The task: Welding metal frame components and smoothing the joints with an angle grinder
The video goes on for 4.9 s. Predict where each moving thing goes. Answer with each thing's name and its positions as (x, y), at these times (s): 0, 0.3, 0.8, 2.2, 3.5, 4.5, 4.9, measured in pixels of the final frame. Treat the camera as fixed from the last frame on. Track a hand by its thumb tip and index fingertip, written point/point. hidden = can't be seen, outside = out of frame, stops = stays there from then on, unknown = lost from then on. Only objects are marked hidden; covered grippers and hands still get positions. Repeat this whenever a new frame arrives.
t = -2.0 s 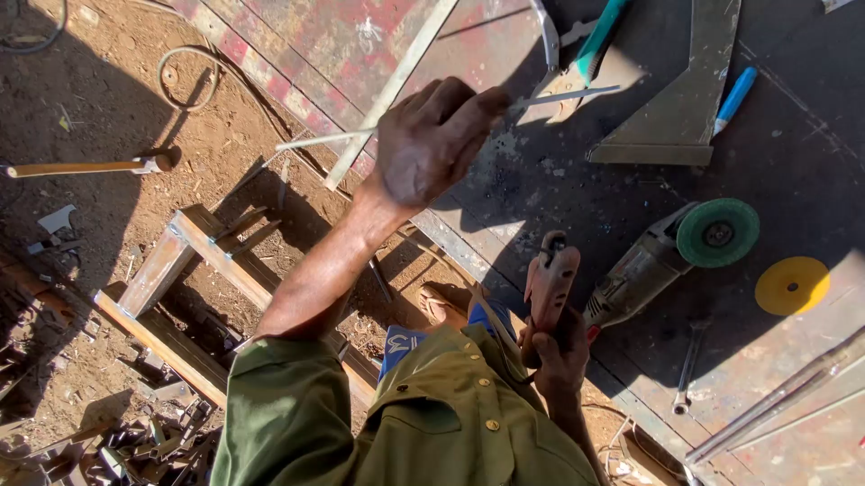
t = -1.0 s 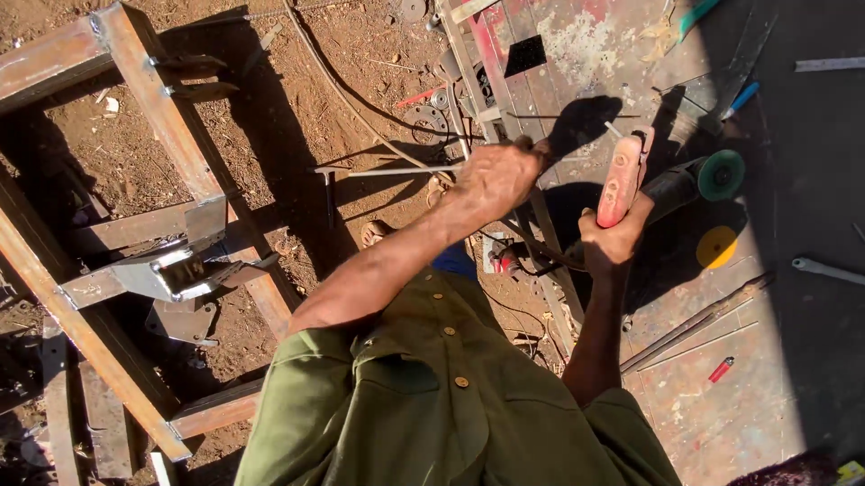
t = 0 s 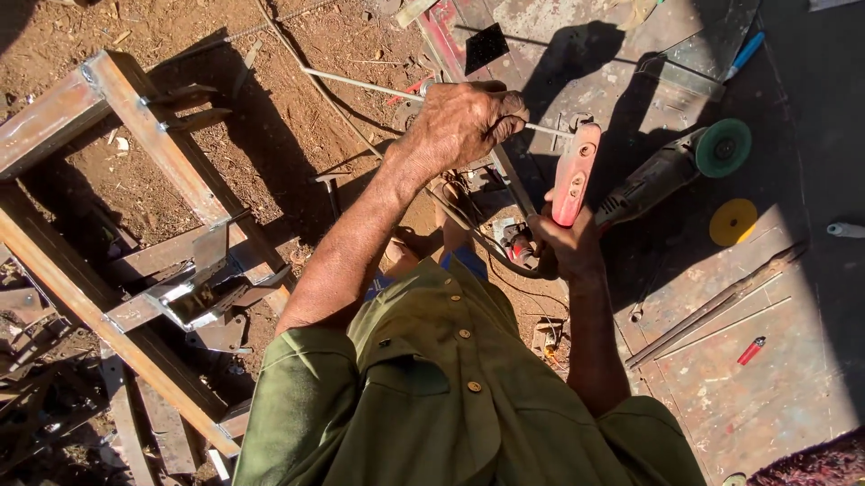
red electrode holder: (574, 178) (568, 169) (645, 125) (306, 203) (319, 188) (263, 192) (193, 169)
long welding rod: (435, 103) (424, 89) (617, 4) (249, 251) (268, 221) (221, 255) (185, 247)
dark welding glass: (485, 47) (485, 47) hidden (234, 420) (139, 323) (105, 335) (90, 359)
left hand: (509, 121)/(517, 111) (517, 111)/(478, 113) (481, 61)/(455, 39) (249, 432)/(253, 423) (158, 351)/(141, 355) (126, 356)/(113, 363) (109, 377)/(95, 399)
right hand: (534, 218)/(546, 202) (527, 212)/(541, 193) (636, 191)/(591, 176) (336, 230)/(348, 227) (333, 216)/(353, 229) (289, 218)/(302, 206) (227, 184)/(237, 177)

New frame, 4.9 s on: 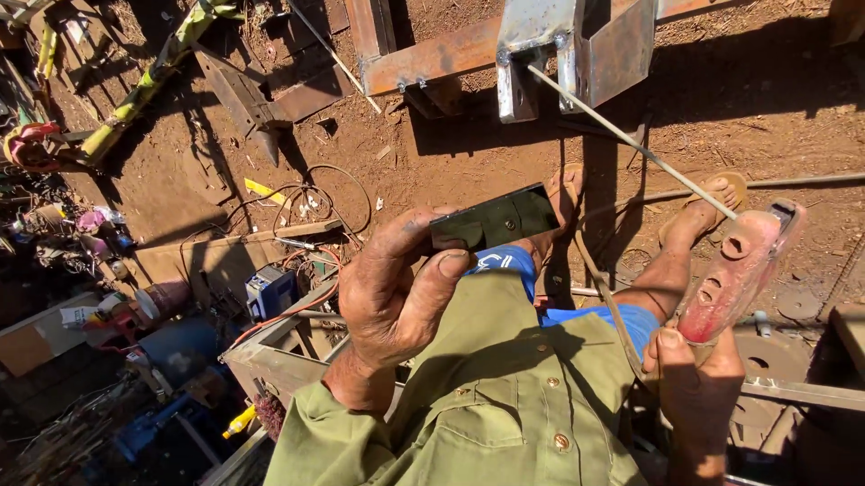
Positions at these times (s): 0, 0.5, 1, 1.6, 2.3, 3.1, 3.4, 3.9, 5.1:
red electrode holder: (730, 277) (763, 220) (743, 221) (835, 187) (839, 317) (758, 231) (767, 215) (805, 184) (825, 153)
long welding rod: (631, 142) (636, 108) (611, 114) (653, 86) (668, 136) (640, 112) (640, 103) (652, 83) (665, 68)
dark welding glass: (495, 220) (641, 195) (674, 199) (409, 299) (228, 352) (488, 348) (504, 341) (583, 316) (689, 291)
left hand: (454, 261)/(425, 220) (590, 238)/(573, 193) (618, 241)/(604, 194) (378, 355)/(343, 300) (233, 388)/(199, 334) (445, 385)/(435, 325) (461, 372)/(449, 318) (525, 354)/(518, 299) (623, 342)/(608, 281)
right hand: (670, 330)/(672, 336) (713, 283)/(716, 274) (710, 292)/(726, 285) (788, 279)/(790, 284) (751, 388)/(766, 393) (700, 316)/(718, 303) (708, 302)/(723, 285) (759, 266)/(752, 281) (792, 242)/(773, 242)

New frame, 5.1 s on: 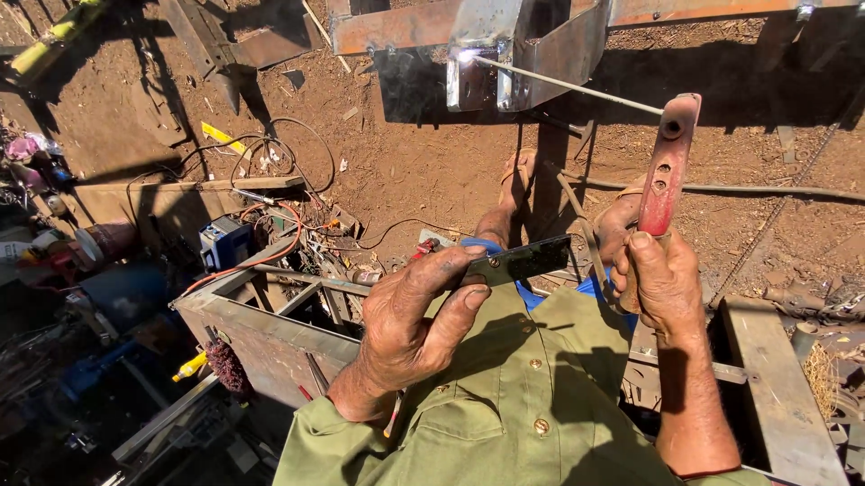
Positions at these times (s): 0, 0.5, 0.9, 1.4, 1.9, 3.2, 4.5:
red electrode holder: (668, 169) (685, 160) (666, 165) (679, 155) (678, 160) (707, 207) (676, 166)
long welding rod: (569, 85) (580, 75) (562, 83) (572, 79) (576, 88) (582, 109) (581, 90)
dark welding glass: (519, 262) (480, 230) (535, 189) (562, 165) (561, 160) (421, 154) (487, 157)
left hand: (478, 294)/(470, 252) (442, 263)/(428, 224) (502, 225)/(491, 189) (526, 207)/(511, 172) (522, 203)/(508, 167) (410, 200)/(362, 167) (459, 197)/(436, 156)
right hand: (636, 234)/(631, 232) (651, 225)/(647, 235) (640, 227)/(638, 234) (655, 217)/(654, 223) (652, 221)/(650, 229) (675, 263)/(670, 252) (653, 227)/(642, 232)

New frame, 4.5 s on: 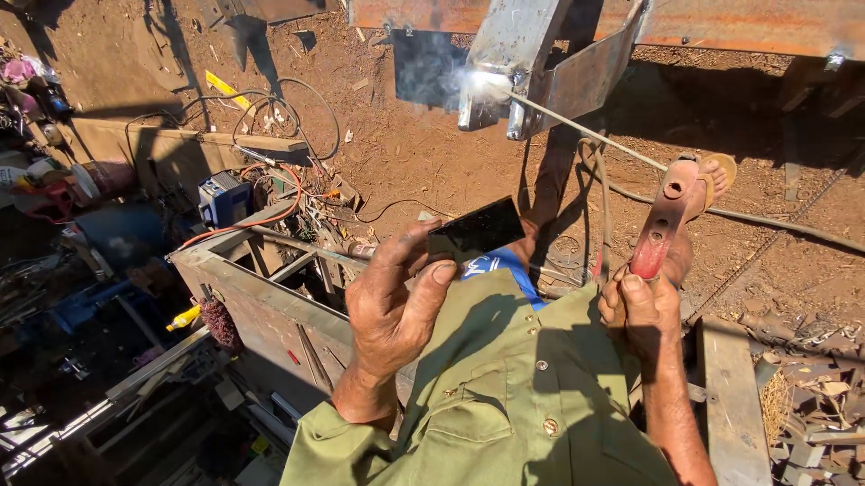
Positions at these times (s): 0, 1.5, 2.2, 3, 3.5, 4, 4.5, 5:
red electrode holder: (664, 223) (425, 175) (430, 185) (443, 179) (443, 179) (408, 167) (375, 154) (372, 213)
long welding rod: (587, 131) (444, 114) (468, 106) (488, 102) (488, 104) (446, 95) (405, 85) (433, 97)
dark welding glass: (476, 231) (149, 190) (118, 142) (31, 131) (46, 131) (46, 132) (44, 137) (23, 40)
left hand: (446, 264)/(429, 225) (162, 201)/(152, 168) (123, 146)/(132, 116) (46, 129)/(48, 95) (54, 129)/(68, 105) (47, 128)/(73, 107) (48, 135)/(67, 107) (11, 62)/(24, 11)
right hand: (632, 277)/(621, 278) (397, 261)/(423, 257) (394, 243)/(417, 247) (395, 243)/(412, 250) (394, 241)/(410, 249) (368, 222)/(385, 234) (332, 222)/(348, 236) (338, 239)/(372, 246)

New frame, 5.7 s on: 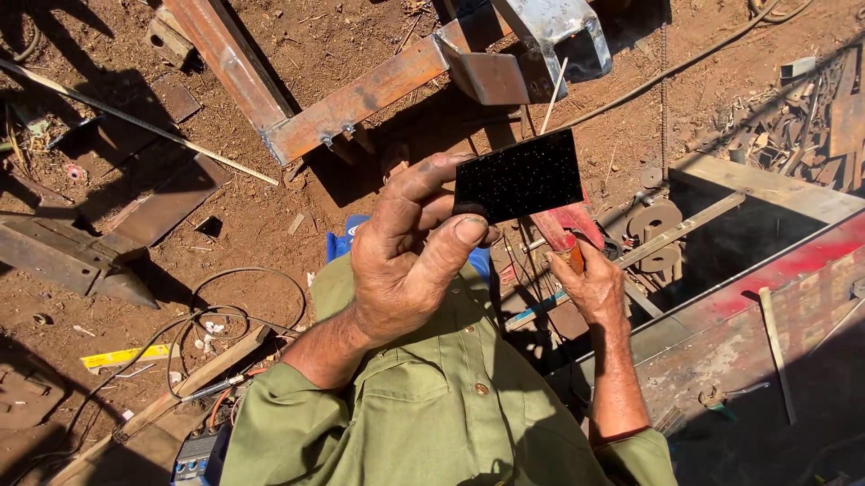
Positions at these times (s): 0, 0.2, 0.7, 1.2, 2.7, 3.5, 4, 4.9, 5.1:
red electrode holder: (565, 227) (571, 228) (575, 166) (569, 170) (523, 163) (539, 155) (543, 162) stops
long welding rod: (554, 96) (551, 99) (564, 87) (563, 85) (543, 92) (545, 79) (550, 82) stops
dark welding glass: (518, 177) (542, 184) (613, 224) (616, 232) (565, 195) (592, 213) (594, 214) (616, 215) (614, 212)
left hand: (472, 229)/(451, 168) (498, 225)/(490, 169) (563, 253)/(571, 199) (567, 257)/(576, 209) (517, 233)/(510, 173) (538, 240)/(552, 192) (542, 242)/(554, 192) (565, 243)/(575, 192) (559, 238)/(570, 191)
right hand: (552, 261)/(578, 239) (553, 246)/(571, 238) (544, 202)/(546, 145) (534, 184)/(542, 150) (523, 244)/(543, 240) (529, 220)/(547, 218) (533, 226)/(550, 228) (553, 229)/(577, 235) (559, 233)/(583, 240)

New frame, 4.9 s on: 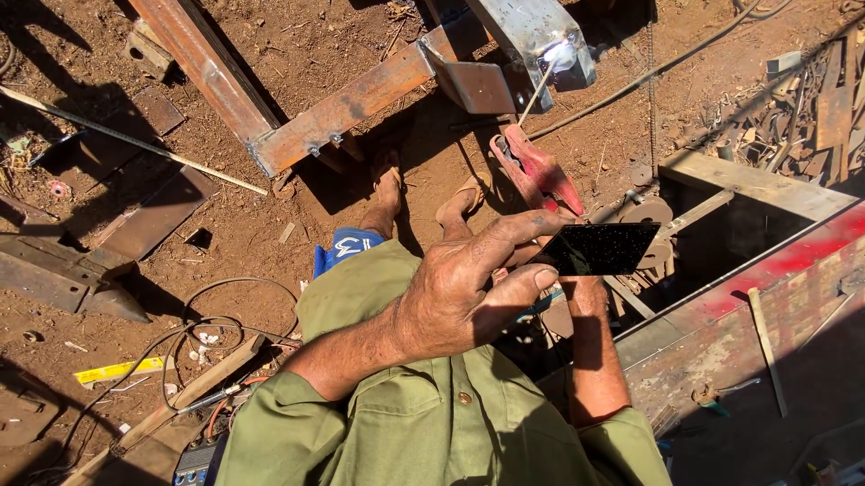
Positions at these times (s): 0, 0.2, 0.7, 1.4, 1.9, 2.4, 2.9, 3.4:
red electrode holder: (535, 174) (534, 175) (522, 277) (582, 300) (702, 294) (718, 292) (690, 285) (721, 318)
long welding rod: (537, 93) (535, 96) (505, 170) (557, 215) (704, 209) (713, 198) (672, 186) (726, 205)
dark welding glass: (597, 250) (595, 246) (305, 160) (365, 253) (422, 274) (428, 240) (408, 240) (410, 229)
left hand: (547, 277)/(556, 226) (542, 271)/(551, 224) (304, 191)/(286, 163) (363, 260)/(343, 252) (426, 288)/(415, 266) (427, 245)/(424, 236) (407, 247)/(407, 238) (408, 236)/(407, 226)
right hand: (543, 239)/(566, 245) (548, 243)/(573, 249) (524, 307)/(544, 286) (576, 332)/(588, 334) (676, 315)/(666, 309) (669, 328)/(669, 328) (649, 324)/(657, 313) (658, 341)/(665, 332)

